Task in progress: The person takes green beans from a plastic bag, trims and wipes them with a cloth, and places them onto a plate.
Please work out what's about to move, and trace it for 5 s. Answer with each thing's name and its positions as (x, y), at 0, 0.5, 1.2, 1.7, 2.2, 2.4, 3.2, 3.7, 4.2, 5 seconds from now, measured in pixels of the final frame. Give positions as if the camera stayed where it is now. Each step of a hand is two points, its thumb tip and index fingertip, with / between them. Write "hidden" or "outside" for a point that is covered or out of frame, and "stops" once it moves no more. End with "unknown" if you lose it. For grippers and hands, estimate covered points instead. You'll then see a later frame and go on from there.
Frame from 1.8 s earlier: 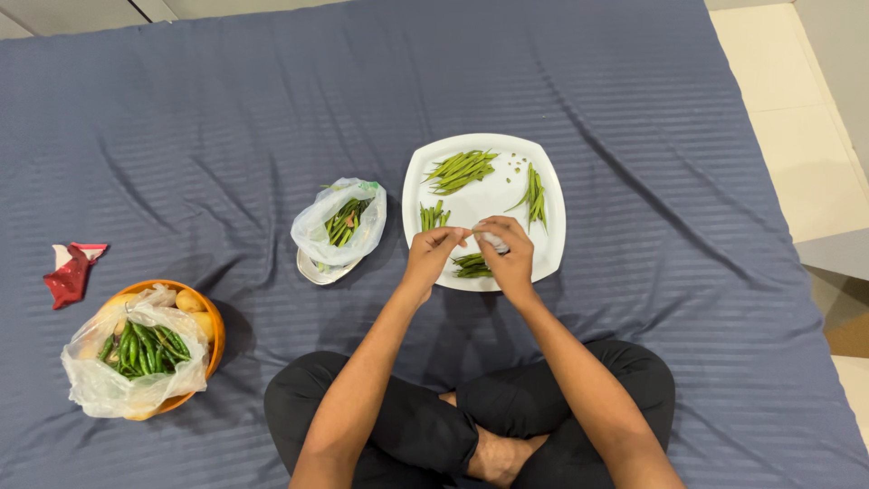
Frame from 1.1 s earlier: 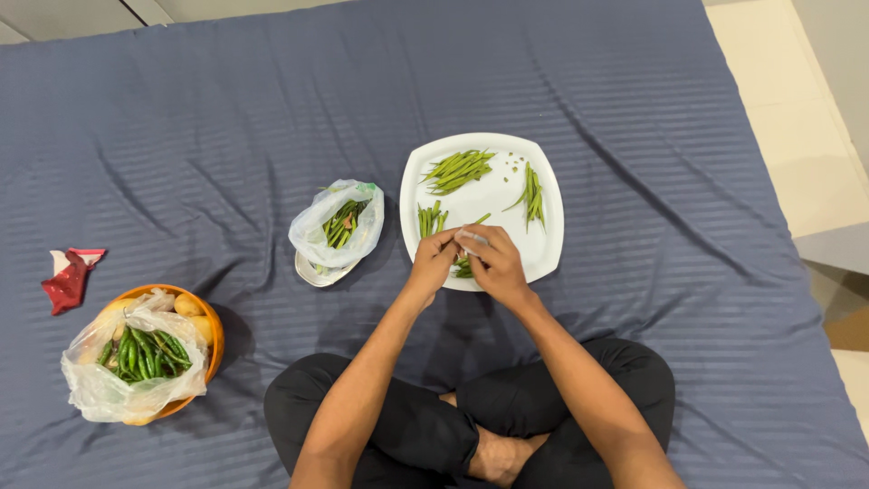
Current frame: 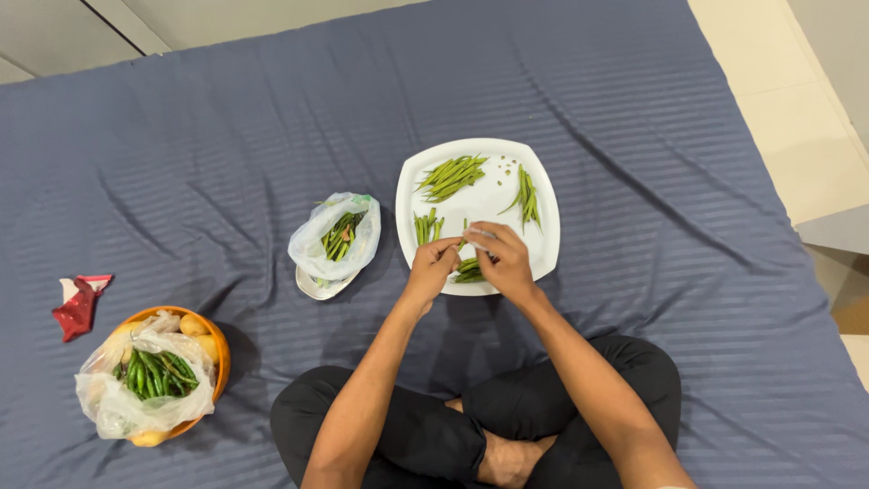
white wipe with red wrapper: (479, 238) (471, 247) (473, 248) (480, 244) (474, 245) (474, 242) (467, 253) (464, 254) (479, 249) (474, 254)
right hand: (481, 245)/(467, 233) (474, 254)/(461, 241) (480, 255)/(467, 242) (479, 252)/(466, 239) (478, 253)/(464, 238) (475, 252)/(462, 238) (465, 258)/(457, 243) (463, 255)/(454, 241) (473, 248)/(465, 233) (470, 252)/(462, 238)

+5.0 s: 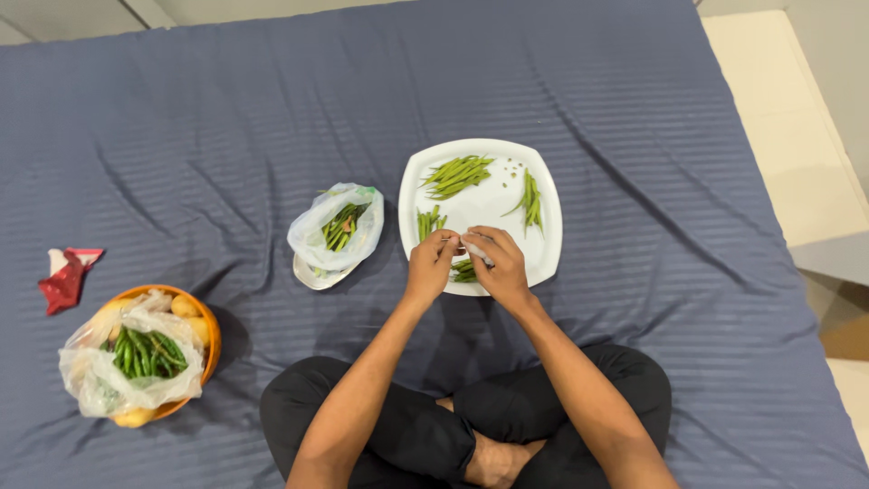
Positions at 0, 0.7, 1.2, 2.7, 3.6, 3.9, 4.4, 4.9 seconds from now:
green bean: (460, 244) (462, 240) (469, 242) (470, 237) (466, 239) (473, 225) (469, 227) (462, 230)

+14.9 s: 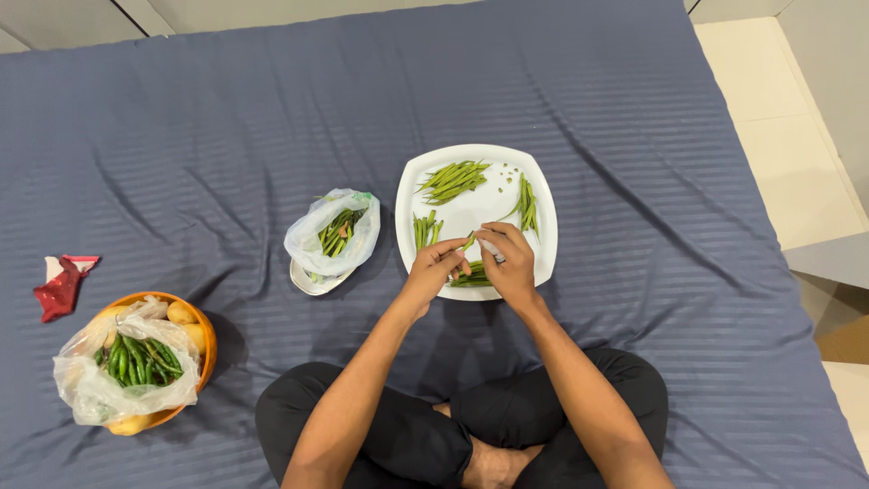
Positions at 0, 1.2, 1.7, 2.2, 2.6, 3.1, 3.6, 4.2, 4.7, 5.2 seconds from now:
white wipe with red wrapper: (492, 249) (474, 256) (480, 255) (479, 254) (491, 252) (480, 258) (475, 259) (489, 254) (482, 258) (490, 253)
right hand: (484, 247)/(476, 234) (477, 258)/(466, 244) (478, 253)/(470, 238) (474, 260)/(469, 245) (478, 247)/(478, 235) (470, 255)/(466, 242) (469, 260)/(461, 248) (476, 249)/(474, 238) stops

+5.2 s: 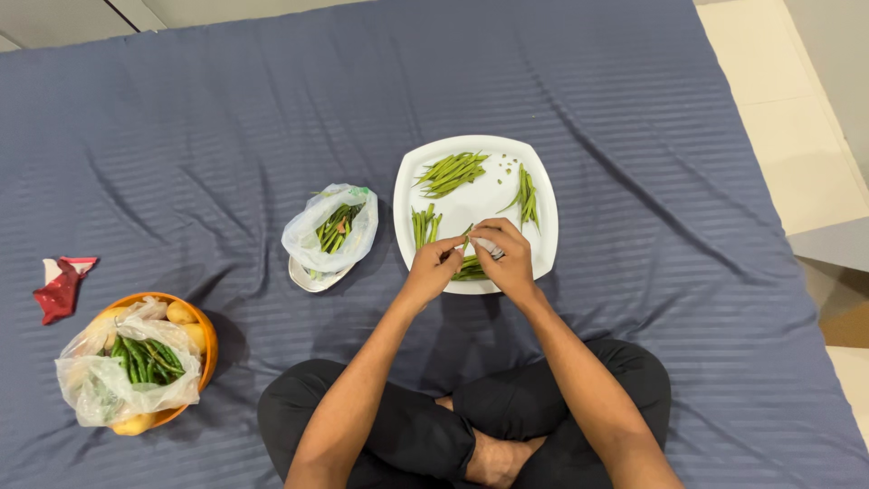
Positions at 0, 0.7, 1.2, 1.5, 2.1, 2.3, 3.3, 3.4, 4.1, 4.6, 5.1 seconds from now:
white wipe with red wrapper: (489, 247) (489, 247) (483, 258) (515, 234) (629, 217) (629, 216) (457, 269) (445, 267) (441, 255) (477, 255) (469, 250)
green bean: (466, 235) (466, 237) (462, 247) (473, 238) (542, 217) (546, 217) hidden hidden hidden hidden hidden
green bean: hidden hidden hidden hidden hidden hidden hidden hidden (362, 223) (450, 246) (453, 243)
left hand: (461, 252)/(469, 238) (461, 255)/(471, 240) (464, 259)/(474, 241) (467, 259)/(476, 242) (547, 214)/(540, 211) (550, 209)/(540, 208) (333, 247)/(329, 244) (331, 245)/(328, 242) (353, 237)/(349, 232) (442, 247)/(448, 245) (450, 241)/(460, 239)
right hand: (477, 246)/(471, 234) (479, 247)/(472, 235) (477, 253)/(470, 240) (505, 231)/(503, 221) (628, 196)/(629, 190) (627, 197)/(628, 190) (443, 273)/(440, 253) (432, 272)/(428, 252) (425, 259)/(425, 241) (474, 261)/(467, 244) (472, 253)/(462, 234)

